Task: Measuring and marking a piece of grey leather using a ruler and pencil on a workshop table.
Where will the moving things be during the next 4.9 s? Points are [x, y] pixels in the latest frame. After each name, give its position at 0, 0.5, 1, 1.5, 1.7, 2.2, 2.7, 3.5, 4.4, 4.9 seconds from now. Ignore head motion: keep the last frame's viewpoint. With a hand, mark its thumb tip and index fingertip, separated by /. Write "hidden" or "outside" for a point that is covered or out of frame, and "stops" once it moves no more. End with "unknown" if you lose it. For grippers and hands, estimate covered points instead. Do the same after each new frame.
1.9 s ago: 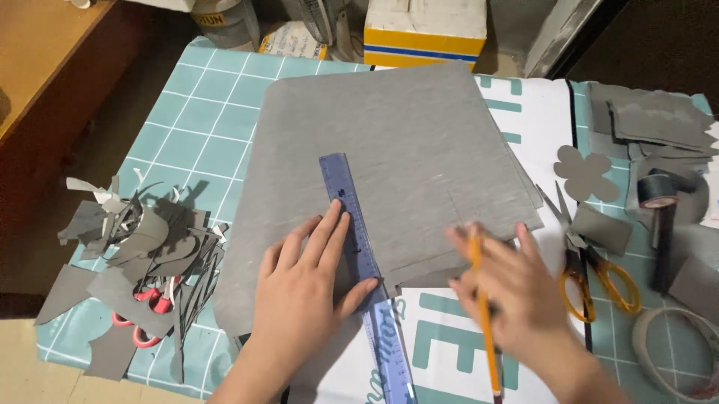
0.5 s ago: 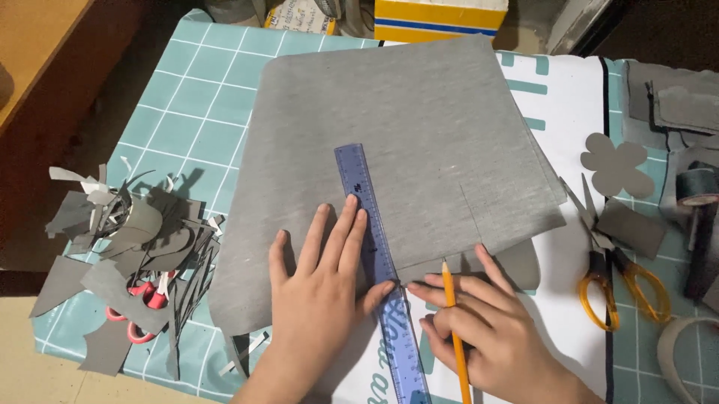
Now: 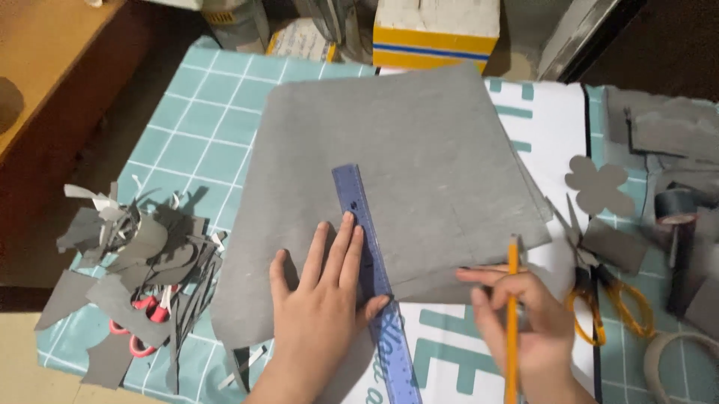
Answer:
orange pencil: [512, 323] [599, 283] [558, 259] [497, 225] [563, 209] [467, 248] [465, 249] [485, 263] [466, 220] [480, 239]
right hand: [471, 294]/[491, 312] [570, 259]/[554, 259] [523, 201]/[507, 227] [455, 184]/[454, 219] [544, 155]/[498, 211] [428, 204]/[414, 242] [424, 207]/[412, 241] [431, 229]/[430, 274] [422, 181]/[417, 224] [424, 207]/[428, 255]

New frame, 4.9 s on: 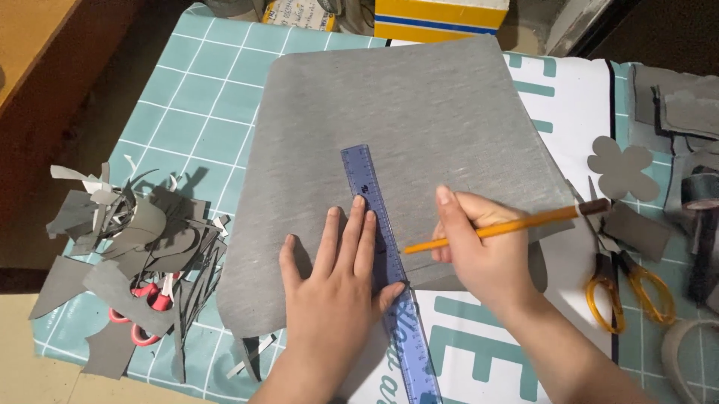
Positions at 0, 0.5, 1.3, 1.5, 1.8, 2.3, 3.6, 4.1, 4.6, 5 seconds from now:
blue transparent ruler: [390, 273] [390, 273] [381, 290] [379, 289] [447, 275] [522, 196] [526, 181] stops
orange pencil: [502, 228] [495, 232] [521, 334] [455, 360] [569, 350] [632, 195] [624, 185] [623, 190] stops
left hand: [406, 279]/[370, 213] [405, 280]/[369, 213] [401, 304]/[355, 234] [399, 296]/[349, 235] [416, 309]/[381, 248] [484, 291]/[453, 221] [489, 283]/[450, 205] stops
right hand: [442, 192]/[445, 243] [431, 205]/[442, 258] [493, 291]/[481, 313] [437, 379]/[452, 385] [526, 328]/[537, 325] [604, 209]/[617, 191] [576, 191]/[612, 180] [571, 195]/[600, 182] [580, 195]/[601, 186] [581, 197]/[603, 190]

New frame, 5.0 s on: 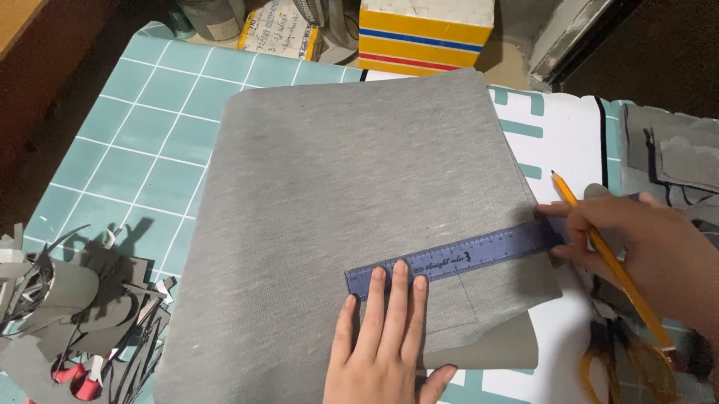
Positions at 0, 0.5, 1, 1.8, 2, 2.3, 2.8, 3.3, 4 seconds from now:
blue transparent ruler: [506, 244] [504, 243] [502, 244] [502, 247] [503, 249] [504, 251] [488, 268] [491, 271] [506, 277]
orange pencil: [608, 255] [562, 215] [451, 210] [506, 198] [529, 191] [551, 186] [502, 232] [476, 216] [584, 208]
left hand: [466, 367]/[421, 278] [464, 364]/[421, 277] [464, 364]/[419, 278] [464, 366]/[419, 281] [465, 368]/[420, 282] [464, 368]/[420, 282] [432, 364]/[423, 312] [418, 366]/[425, 318] [421, 371]/[432, 320]
right hand: [566, 255]/[590, 251] [535, 174]/[475, 180] [377, 211]/[414, 240] [423, 211]/[467, 234] [445, 206]/[483, 230] [472, 204]/[506, 228] [396, 225]/[405, 217] [386, 216]/[416, 247] [503, 178]/[520, 195]

